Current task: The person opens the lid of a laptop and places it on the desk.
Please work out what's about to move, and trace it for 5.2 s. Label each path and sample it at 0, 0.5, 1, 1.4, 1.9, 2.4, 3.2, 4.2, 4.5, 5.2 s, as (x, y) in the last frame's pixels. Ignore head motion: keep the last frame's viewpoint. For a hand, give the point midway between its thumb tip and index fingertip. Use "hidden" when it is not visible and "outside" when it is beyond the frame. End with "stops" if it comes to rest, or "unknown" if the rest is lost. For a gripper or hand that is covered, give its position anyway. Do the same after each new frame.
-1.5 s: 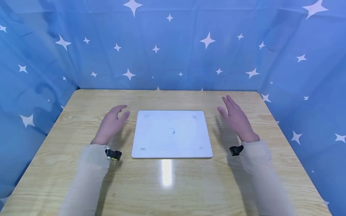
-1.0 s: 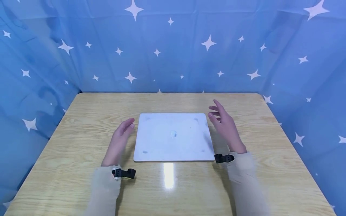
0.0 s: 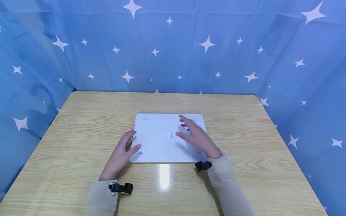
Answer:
left hand: (142, 139) (147, 145) (148, 152) unknown
right hand: (182, 124) (175, 131) (171, 142) (167, 149) unknown

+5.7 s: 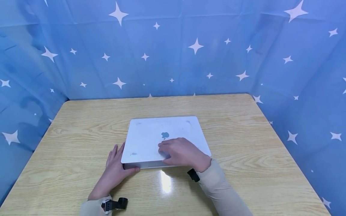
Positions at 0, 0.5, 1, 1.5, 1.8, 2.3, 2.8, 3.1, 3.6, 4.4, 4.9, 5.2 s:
right hand: (168, 158) (169, 157) (167, 154) (167, 154) (167, 153) (167, 152) (165, 148) (164, 147) (163, 140) (162, 132) (160, 123) (160, 119)

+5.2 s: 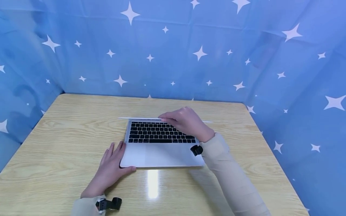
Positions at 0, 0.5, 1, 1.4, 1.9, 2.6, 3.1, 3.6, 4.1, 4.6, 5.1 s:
silver laptop: (163, 142) (163, 139) (164, 138) (164, 138) (165, 135) (164, 131) (165, 131) stops
right hand: (165, 120) (165, 114) (166, 111) (167, 109) (167, 104) (167, 95) (167, 94) (168, 94) (169, 91) (168, 88) (168, 87)

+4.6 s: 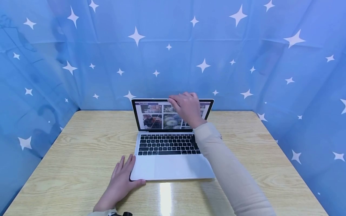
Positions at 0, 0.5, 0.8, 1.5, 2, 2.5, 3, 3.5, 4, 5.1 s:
right hand: (172, 99) (173, 98) (172, 97) (174, 93) (174, 92) (176, 91) (181, 92) (180, 94) stops

